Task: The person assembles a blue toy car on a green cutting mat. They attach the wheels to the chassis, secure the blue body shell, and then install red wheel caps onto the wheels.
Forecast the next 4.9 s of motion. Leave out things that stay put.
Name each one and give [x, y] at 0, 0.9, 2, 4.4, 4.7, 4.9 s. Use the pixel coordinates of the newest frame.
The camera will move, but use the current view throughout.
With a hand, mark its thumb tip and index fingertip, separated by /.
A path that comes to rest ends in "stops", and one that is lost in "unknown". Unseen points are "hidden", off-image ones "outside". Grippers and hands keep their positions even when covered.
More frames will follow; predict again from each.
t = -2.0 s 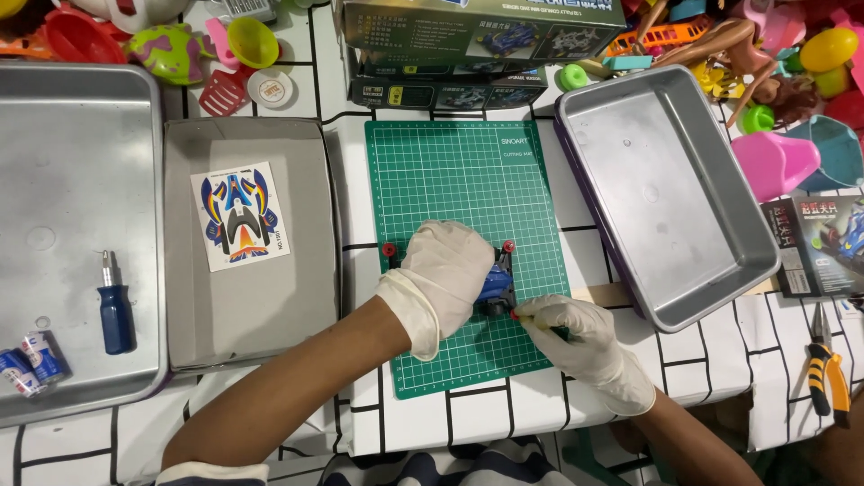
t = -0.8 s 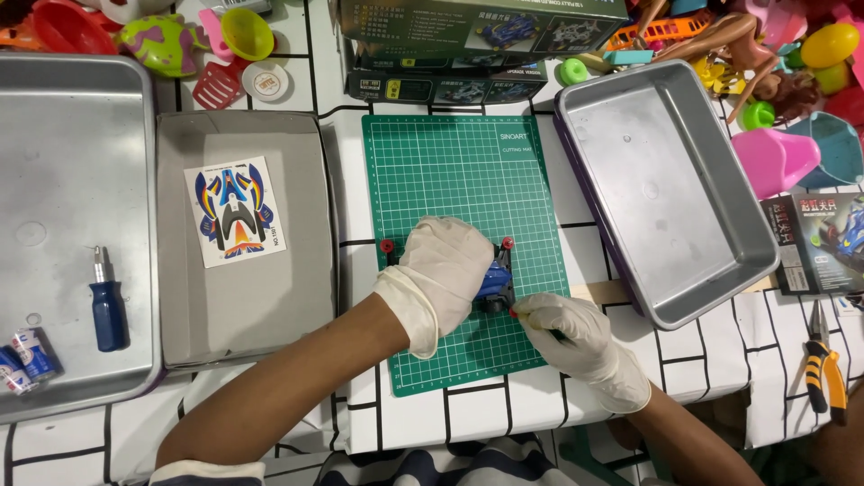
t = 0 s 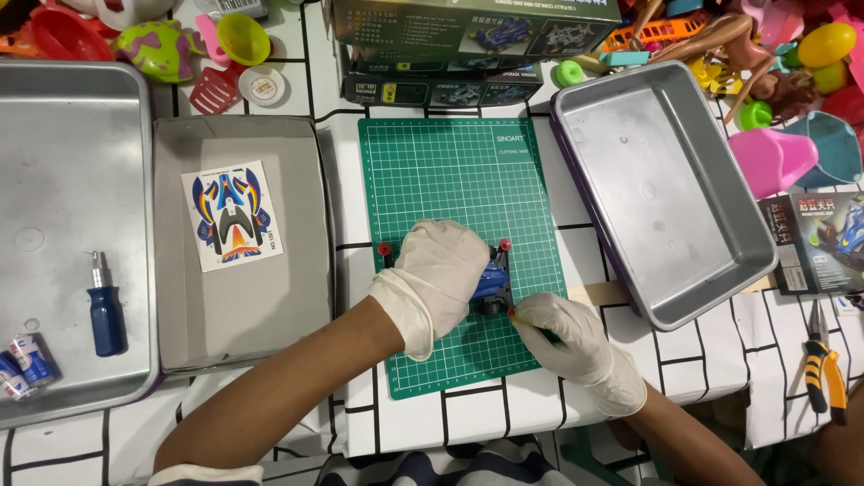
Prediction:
blue toy car: [452, 281] [453, 281] [452, 280] hidden [488, 283] [486, 291]
left hand: [457, 283]/[454, 252] [451, 296]/[455, 255] [449, 299]/[451, 257] unknown
right hand: [516, 313]/[519, 322] [518, 310]/[521, 314] [519, 312]/[512, 306] [682, 206]/[681, 221] [690, 196]/[677, 196] [716, 189]/[694, 195]

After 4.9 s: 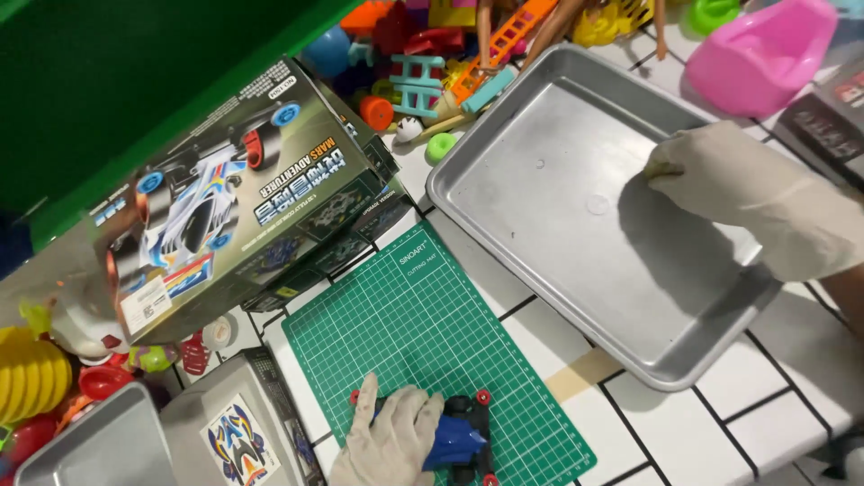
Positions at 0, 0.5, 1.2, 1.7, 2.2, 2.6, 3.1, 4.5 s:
blue toy car: [435, 439] [429, 434] [402, 470] [458, 468] [448, 459] [452, 447] stops
left hand: [431, 397]/[432, 406] [406, 450]/[413, 388] [425, 485]/[329, 464] outside/[418, 395] outside/[409, 394] [473, 477]/[415, 373] stops
right hand: [662, 175]/[648, 187] [633, 213]/[613, 204] [481, 395]/[465, 381] [474, 377]/[467, 358] [459, 368]/[451, 365] [462, 360]/[453, 358] [459, 363]/[446, 366] [458, 363]/[447, 361]

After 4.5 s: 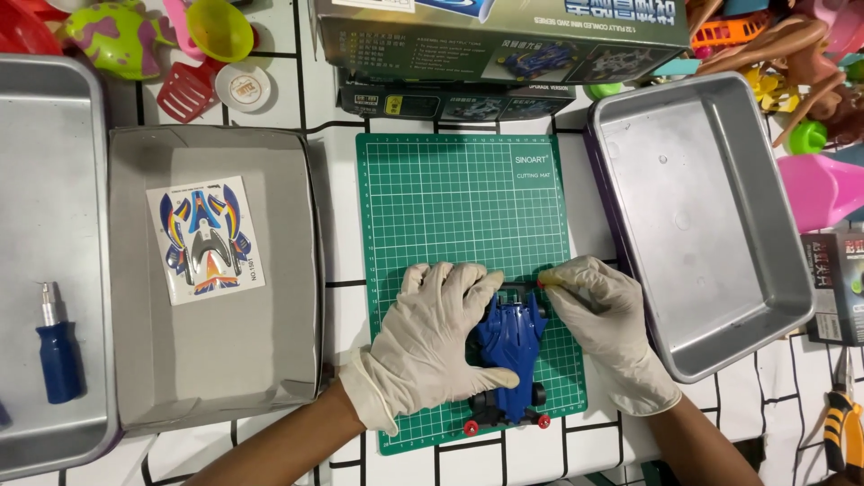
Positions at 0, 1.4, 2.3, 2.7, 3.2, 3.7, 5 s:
left hand: [520, 385]/[497, 269] [519, 386]/[497, 268] [520, 385]/[496, 269] [522, 384]/[500, 269] [524, 387]/[500, 270] [525, 388]/[505, 273] [553, 362]/[487, 365]
right hand: [545, 286]/[543, 279] [549, 281]/[546, 283] [553, 281]/[548, 281] [557, 282]/[552, 285] [564, 281]/[557, 295] [569, 287]/[565, 297] [636, 202]/[630, 179]

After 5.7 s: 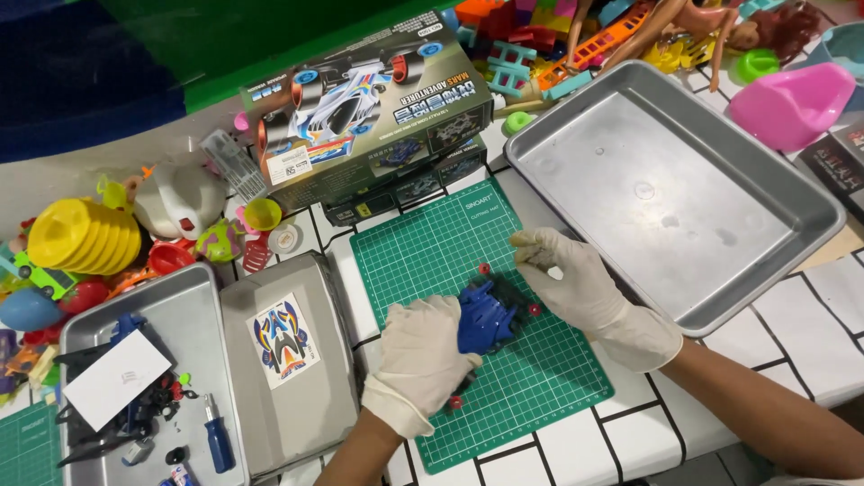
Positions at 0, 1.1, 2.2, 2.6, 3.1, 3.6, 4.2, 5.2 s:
left hand: [484, 367]/[442, 322] [444, 323]/[448, 309] [453, 330]/[450, 305] [454, 331]/[450, 312] [447, 325]/[447, 323] [452, 331]/[450, 322] [452, 331]/[454, 315] [445, 325]/[449, 329]
right hand: [524, 268]/[511, 240] [501, 280]/[498, 266] [501, 285]/[497, 273] [505, 287]/[500, 276] [490, 280]/[485, 291] [499, 281]/[489, 290] [494, 281]/[485, 284] [491, 282]/[479, 271]

